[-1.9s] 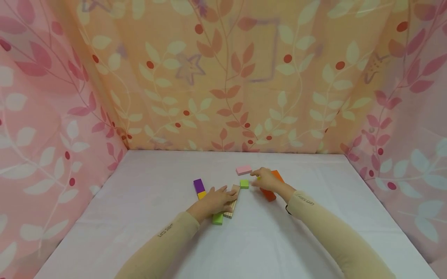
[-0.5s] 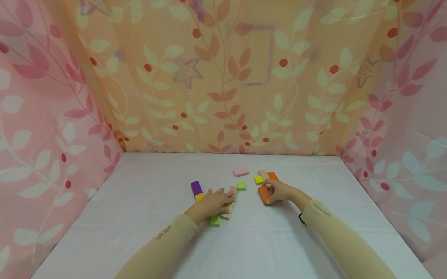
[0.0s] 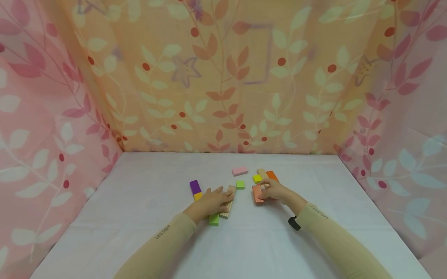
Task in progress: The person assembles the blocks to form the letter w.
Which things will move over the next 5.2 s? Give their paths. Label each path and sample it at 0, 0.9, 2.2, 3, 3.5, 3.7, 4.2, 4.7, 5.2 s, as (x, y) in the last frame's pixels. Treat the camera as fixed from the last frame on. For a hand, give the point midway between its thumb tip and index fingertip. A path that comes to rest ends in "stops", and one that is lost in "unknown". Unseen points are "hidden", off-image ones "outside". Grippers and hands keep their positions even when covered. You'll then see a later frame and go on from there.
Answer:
pink rectangular block: (240, 170) (240, 170) (240, 170) (240, 170) (240, 170) (240, 170) (239, 171) (241, 173) (252, 171)
right hand: (257, 192) (249, 195) (248, 194) (249, 190) (249, 171) (246, 170) (241, 170) (244, 174) (253, 172)

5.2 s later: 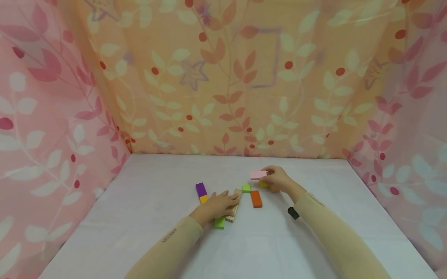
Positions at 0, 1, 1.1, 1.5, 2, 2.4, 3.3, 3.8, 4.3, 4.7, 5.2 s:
pink rectangular block: (258, 174) (266, 200) (265, 204) (263, 215) stops
right hand: (260, 175) (266, 195) (265, 199) (262, 210) (259, 219) (258, 219) (258, 217) (258, 216) (269, 198) (268, 181) (263, 183)

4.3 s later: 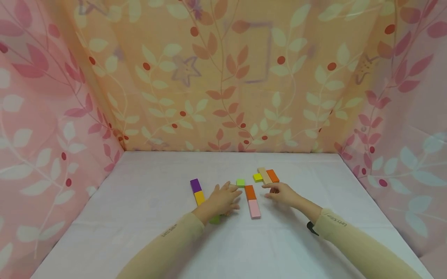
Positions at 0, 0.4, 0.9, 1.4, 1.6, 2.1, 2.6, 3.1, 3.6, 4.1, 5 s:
small yellow square block: (257, 177) (257, 177) (257, 177) (262, 177) (264, 183) (267, 196) (268, 211) (267, 218) (267, 221) stops
left hand: (241, 201) (253, 200) stops
right hand: (263, 192) (262, 176) (257, 178) (262, 181) (263, 185) (266, 194) (268, 211) (266, 218) (265, 220) (265, 220) (269, 174)

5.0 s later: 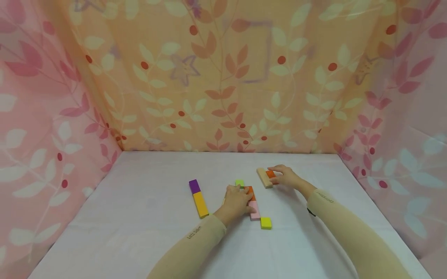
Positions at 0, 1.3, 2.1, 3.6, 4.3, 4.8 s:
long plain wooden block: (264, 177) (267, 177) (273, 189) (276, 207) stops
right hand: (269, 175) (265, 175) (274, 183) (277, 203) (277, 204) (280, 184)

